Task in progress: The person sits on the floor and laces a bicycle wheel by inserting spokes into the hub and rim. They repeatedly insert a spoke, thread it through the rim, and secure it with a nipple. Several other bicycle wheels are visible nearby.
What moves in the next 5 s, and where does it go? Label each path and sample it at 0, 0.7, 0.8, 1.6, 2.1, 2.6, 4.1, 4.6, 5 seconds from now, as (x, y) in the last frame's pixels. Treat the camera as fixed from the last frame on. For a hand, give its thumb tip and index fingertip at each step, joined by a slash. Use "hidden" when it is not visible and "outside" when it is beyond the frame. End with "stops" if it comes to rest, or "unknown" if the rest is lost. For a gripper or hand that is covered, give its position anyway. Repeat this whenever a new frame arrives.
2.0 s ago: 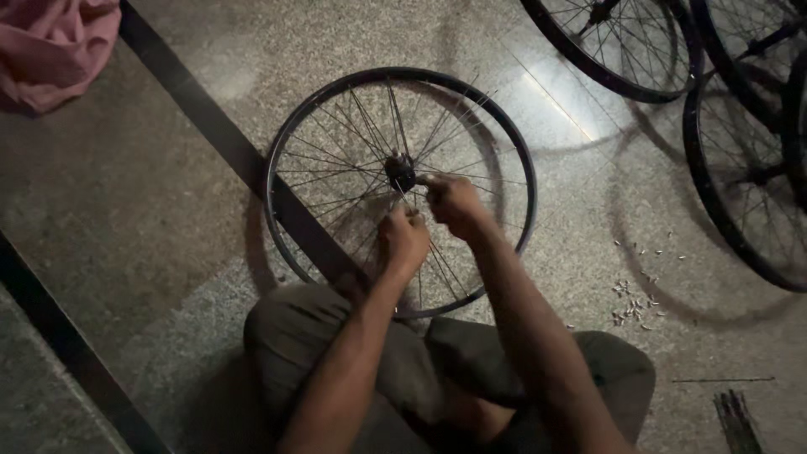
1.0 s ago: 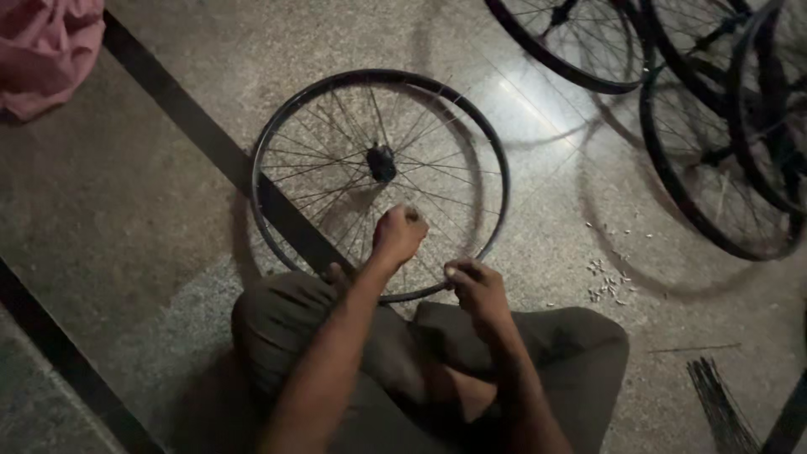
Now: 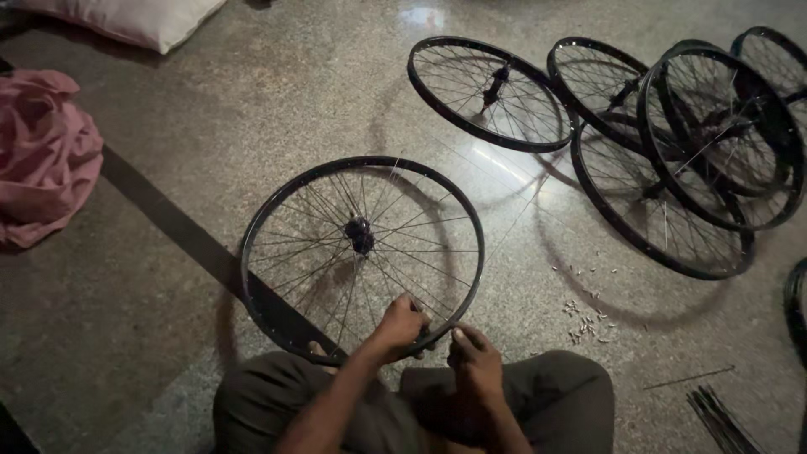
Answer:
left hand: (430, 315)/(422, 313) (432, 313)/(421, 307) (430, 312)/(420, 308) (424, 307)/(413, 302) (432, 328)/(429, 329) (438, 333)/(428, 334) (424, 336)/(418, 335) (407, 326)/(401, 311) (402, 329)/(403, 325)
right hand: (457, 331)/(452, 325) (449, 339)/(449, 330) (445, 338)/(445, 331) (438, 330)/(445, 329) (438, 342)/(443, 337) (442, 339)/(448, 338) (491, 319)/(489, 307) (461, 322)/(457, 322) (452, 327)/(448, 330)

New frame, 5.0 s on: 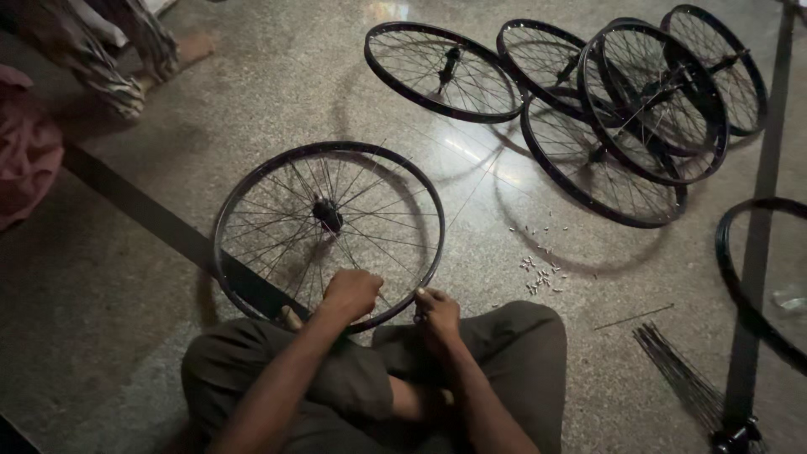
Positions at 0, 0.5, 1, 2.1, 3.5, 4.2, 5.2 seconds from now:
left hand: (370, 293)/(372, 290) (400, 281)/(396, 277) (402, 276)/(403, 283) (406, 280)/(404, 288) (401, 290)/(397, 295) (399, 288)/(392, 291) (372, 309)/(371, 309)
right hand: (420, 291)/(416, 295) (419, 285)/(416, 285) (421, 288)/(420, 281) (412, 295)/(414, 290) (403, 302)/(408, 298) (402, 302)/(409, 298) (393, 235)/(400, 221)

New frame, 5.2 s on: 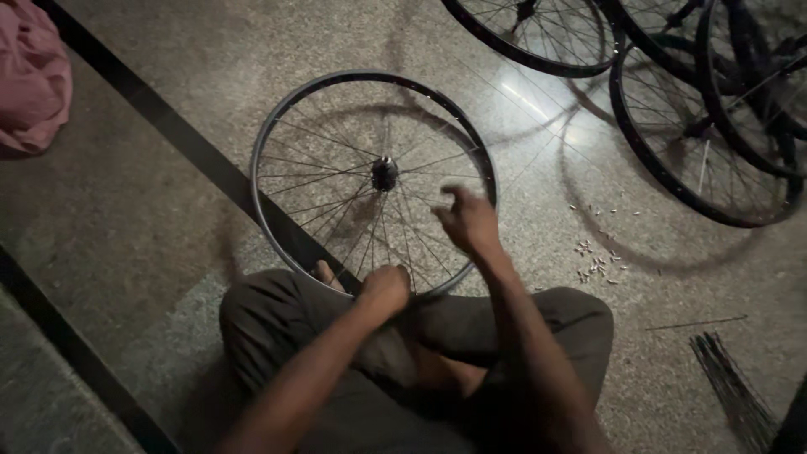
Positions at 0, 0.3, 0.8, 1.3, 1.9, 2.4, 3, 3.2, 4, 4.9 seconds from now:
left hand: (401, 280)/(399, 278) (395, 259)/(391, 251) (395, 198)/(390, 203) (400, 202)/(392, 199) (399, 197)/(398, 202) (403, 204)/(398, 207) (430, 277)/(417, 271) (428, 283)/(419, 275) (439, 251)/(433, 253) (440, 258)/(431, 262)
right hand: (436, 210)/(447, 192) (432, 180)/(433, 179) (411, 224)/(414, 228) (413, 193)/(419, 182) (406, 211)/(414, 213) (436, 206)/(454, 204) (468, 259)/(460, 247) (477, 252)/(469, 246) (449, 280)/(450, 274) (443, 283)/(446, 280)

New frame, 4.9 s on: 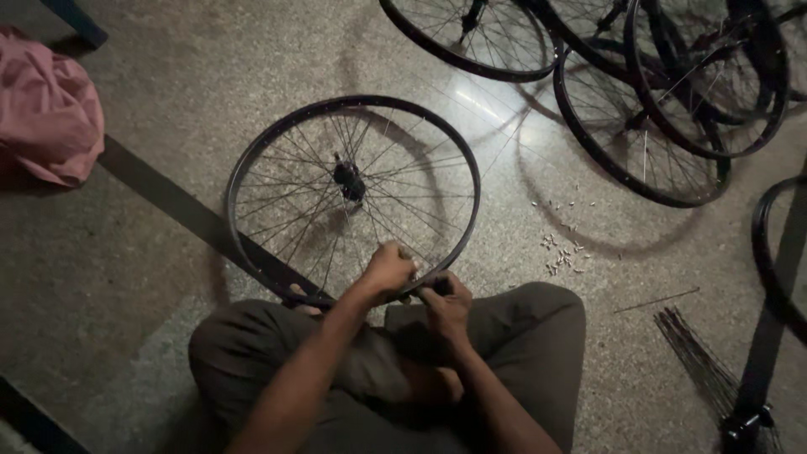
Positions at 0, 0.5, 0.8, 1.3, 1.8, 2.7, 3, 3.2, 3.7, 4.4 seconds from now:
left hand: (418, 263)/(410, 268) (420, 258)/(412, 267) (415, 256)/(409, 259) (420, 260)/(411, 265) (418, 256)/(410, 260) (415, 255)/(410, 260) (415, 256)/(413, 259) (414, 260)/(413, 266) (414, 260)/(412, 266) (443, 206)/(436, 187)

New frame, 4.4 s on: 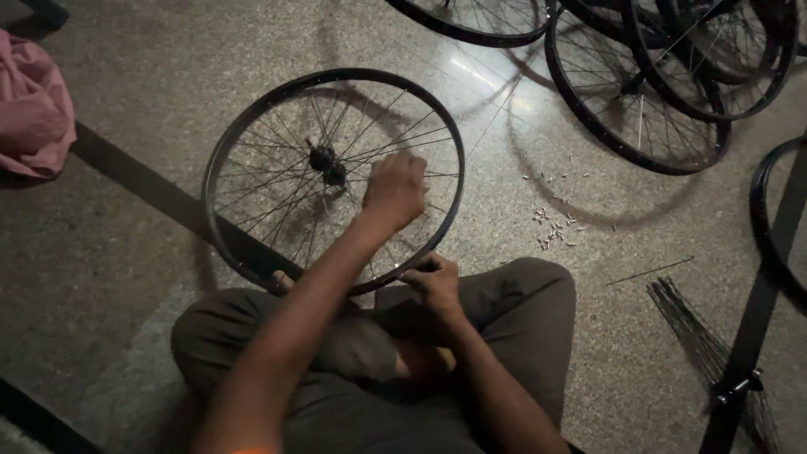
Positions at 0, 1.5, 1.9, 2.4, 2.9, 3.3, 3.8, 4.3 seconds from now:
partly laced black bicycle wheel: (332, 177) (333, 178) (334, 179) (334, 188) (334, 185) (323, 189) stops
left hand: (424, 188)/(417, 168) (399, 253)/(395, 253) (404, 263)/(404, 268) (407, 257)/(401, 261) (401, 262)/(391, 263) (389, 264)/(377, 274) (383, 277)/(372, 282) (383, 277)/(374, 270)
right hand: (404, 273)/(411, 270) (407, 271)/(410, 265) (408, 274)/(411, 268) (410, 278)/(413, 273) (408, 275)/(411, 272) (418, 281)/(417, 274) (458, 248)/(452, 243) (436, 248)/(432, 248)

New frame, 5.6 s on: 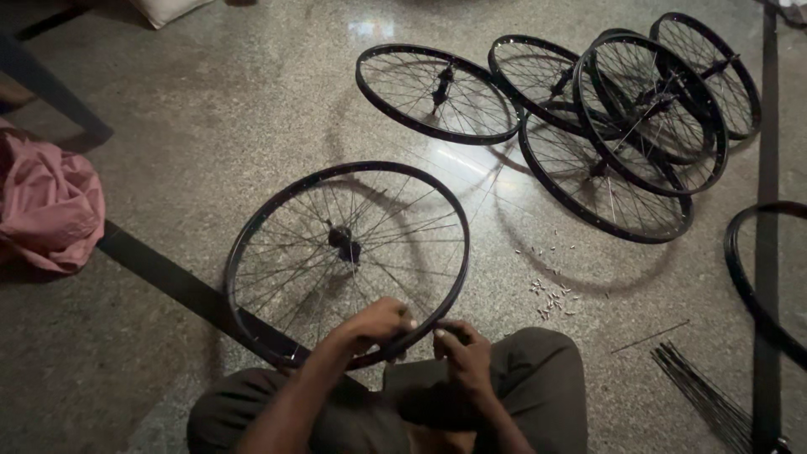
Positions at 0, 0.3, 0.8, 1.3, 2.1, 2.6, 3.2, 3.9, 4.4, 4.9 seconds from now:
right hand: (441, 333)/(438, 324) (435, 336)/(432, 328) (432, 338)/(434, 334) (425, 339)/(427, 337) (425, 339)/(429, 338) (428, 337)/(431, 334) (426, 337)/(429, 334) stops

